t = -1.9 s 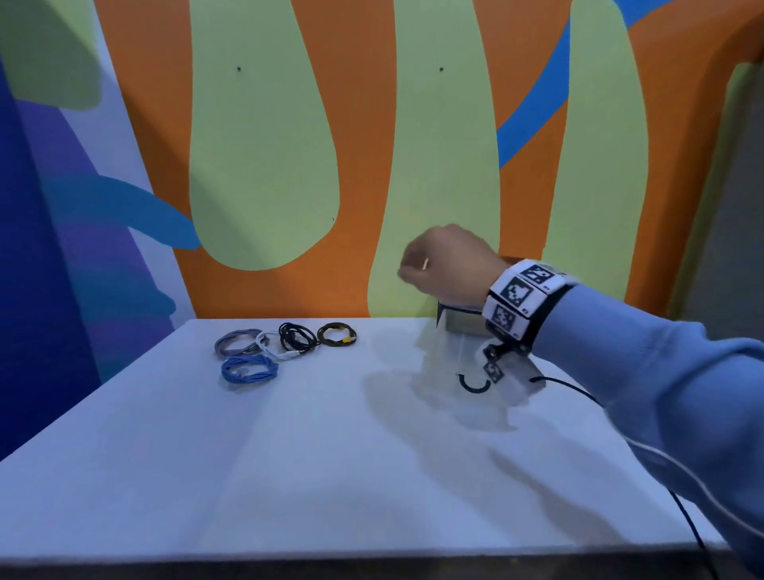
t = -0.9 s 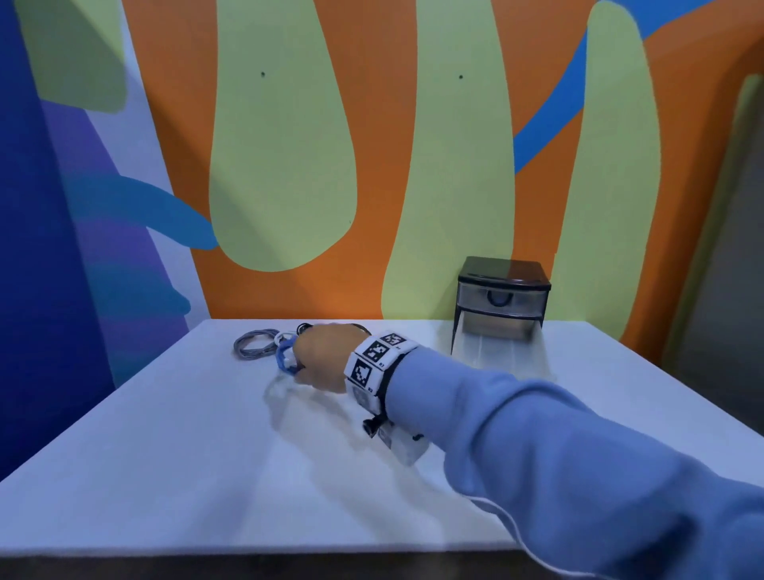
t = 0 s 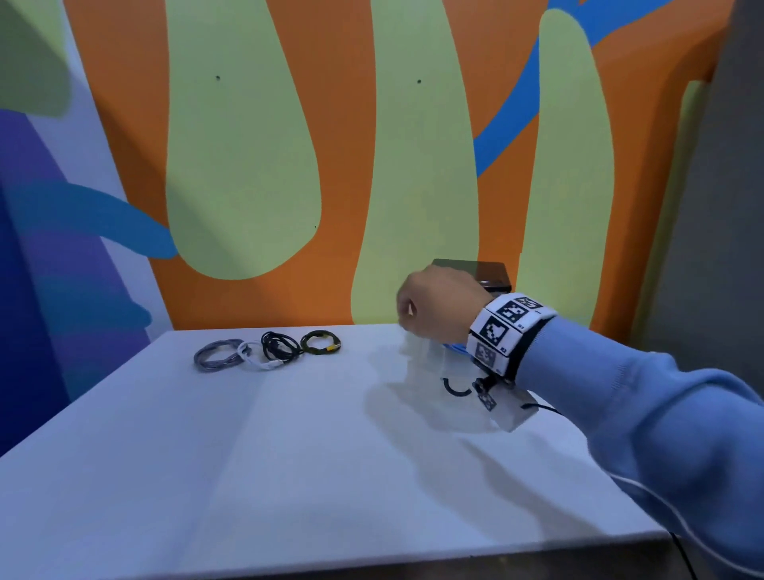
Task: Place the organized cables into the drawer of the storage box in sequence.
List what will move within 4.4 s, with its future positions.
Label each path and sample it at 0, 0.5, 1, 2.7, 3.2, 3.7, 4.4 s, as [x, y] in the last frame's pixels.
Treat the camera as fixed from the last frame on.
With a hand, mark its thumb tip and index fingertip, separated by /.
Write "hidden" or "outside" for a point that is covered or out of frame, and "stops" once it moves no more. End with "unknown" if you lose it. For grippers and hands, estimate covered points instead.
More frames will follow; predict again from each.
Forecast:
black and yellow coiled cable: [320, 342] hidden hidden [471, 365] stops
black coiled cable: [281, 347] [281, 347] [281, 347] hidden hidden [456, 350] [456, 350]
clear plastic drawer with black handle: [454, 367] [454, 367] [454, 367] [454, 367] [454, 367] [454, 367] [476, 350]

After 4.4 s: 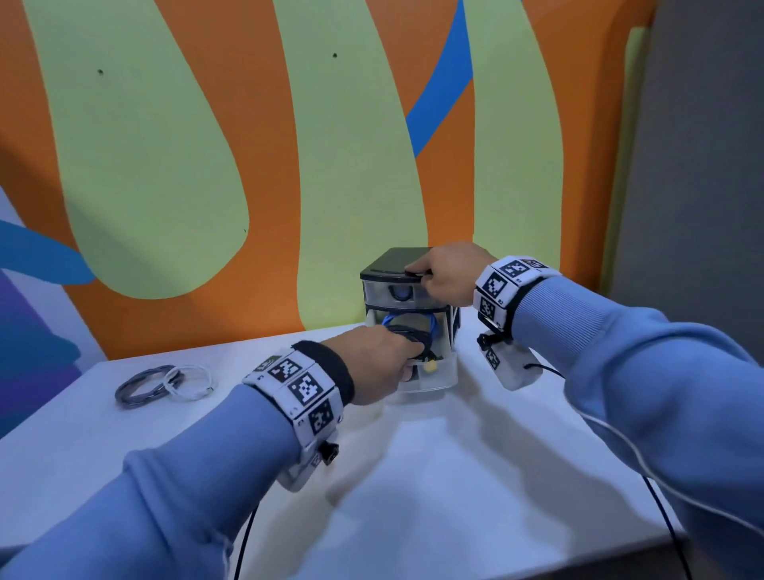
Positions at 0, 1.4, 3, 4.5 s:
clear plastic drawer with black handle: [414, 354] [414, 328] [402, 325] [402, 325]
clear plastic drawer with black handle: hidden [417, 354] [402, 400] [397, 394]
left hand: [394, 364]/[399, 368] [387, 328]/[401, 324] [377, 448]/[396, 430] unknown

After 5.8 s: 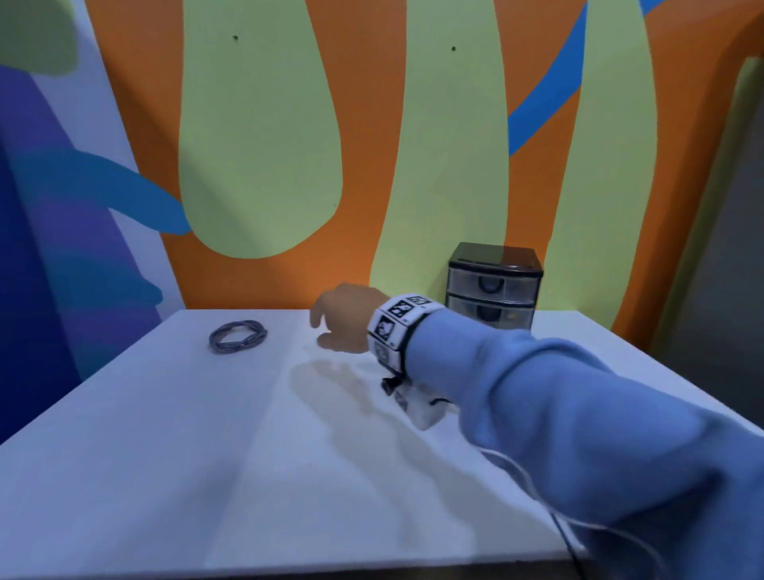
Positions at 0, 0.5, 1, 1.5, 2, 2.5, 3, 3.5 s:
gray coiled cable: [238, 336] hidden hidden hidden [474, 365] [474, 365] hidden hidden
clear plastic drawer with black handle: [492, 376] [492, 376] [492, 376] [492, 376] [492, 376] [511, 363] [509, 339] [510, 338]

